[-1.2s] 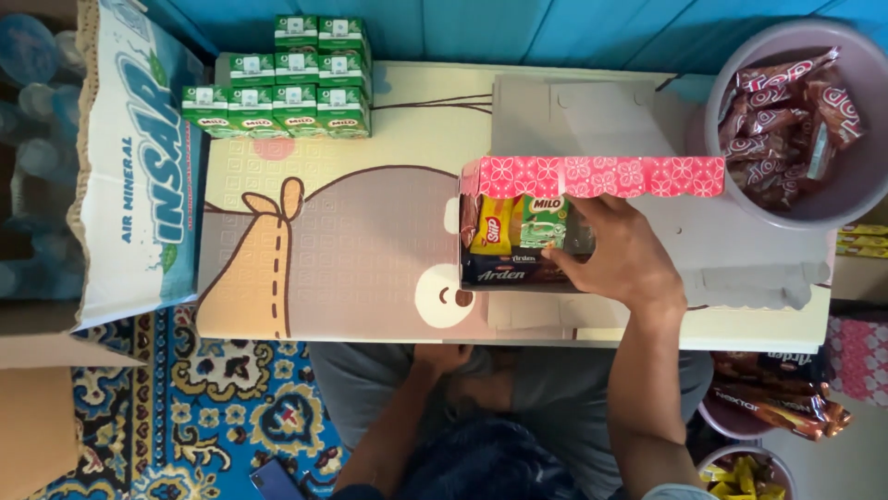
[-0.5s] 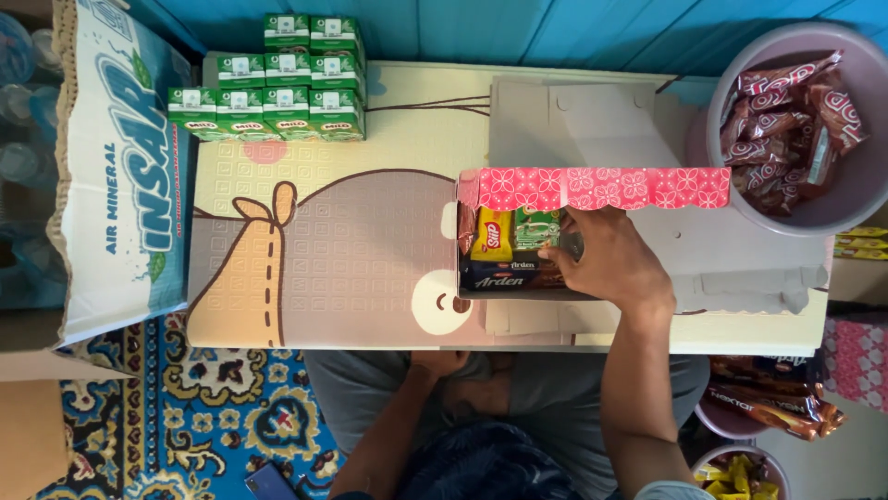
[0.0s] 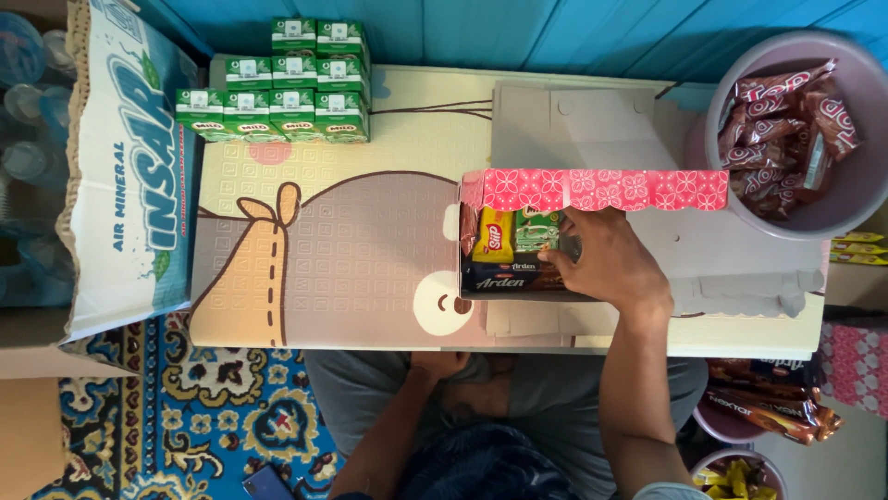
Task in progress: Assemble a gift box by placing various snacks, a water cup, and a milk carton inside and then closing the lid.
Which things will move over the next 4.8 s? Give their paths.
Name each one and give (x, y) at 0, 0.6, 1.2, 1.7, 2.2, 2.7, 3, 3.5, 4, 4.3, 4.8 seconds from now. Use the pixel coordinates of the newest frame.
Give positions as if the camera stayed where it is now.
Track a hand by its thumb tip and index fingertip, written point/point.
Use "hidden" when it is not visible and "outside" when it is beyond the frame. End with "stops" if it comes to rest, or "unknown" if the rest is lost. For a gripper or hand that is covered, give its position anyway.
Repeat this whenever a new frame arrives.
clear plastic water cup: (570, 240) (571, 233) (592, 227) (592, 227) (592, 227) (592, 227) (592, 227) (592, 227) (592, 227) (592, 227) hidden
left hand: (475, 337)/(459, 341) (474, 338)/(459, 340) (469, 335)/(463, 334) (478, 367)/(474, 369) (481, 358)/(476, 358) (471, 223)/(453, 189) (480, 212)/(466, 182) (479, 196)/(471, 181) (479, 197)/(470, 191) (472, 203)/(473, 187) (464, 208)/(477, 185)
right hand: (551, 260)/(558, 230) (552, 257)/(548, 196) (584, 289)/(588, 252) (606, 385)/(595, 381) (663, 320)/(676, 301) (636, 223)/(662, 195) (631, 210)/(644, 189) (641, 196)/(635, 199) (649, 190)/(640, 201) (649, 195)/(639, 198) (628, 229)/(641, 193)

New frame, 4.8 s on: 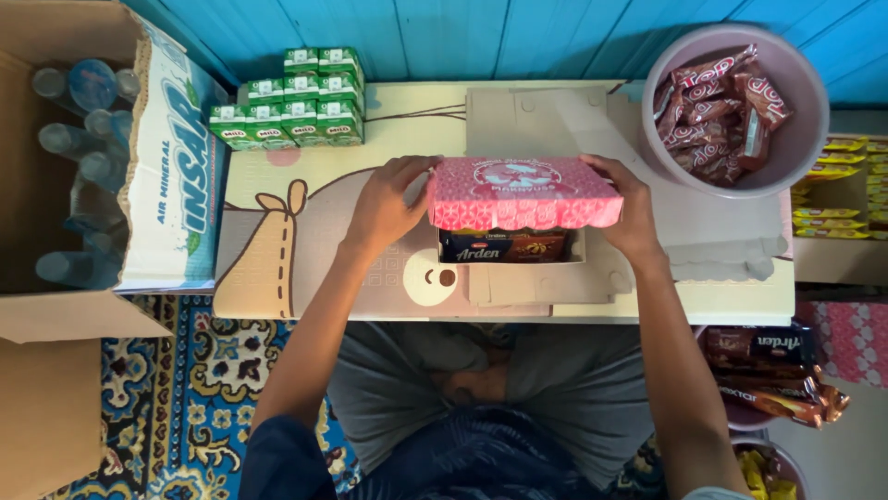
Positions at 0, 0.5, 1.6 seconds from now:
left hand: (433, 182)/(442, 160) (436, 190)/(446, 163) (448, 244)/(434, 242)
right hand: (575, 191)/(582, 159) (582, 186)/(577, 159) (583, 239)/(586, 231)

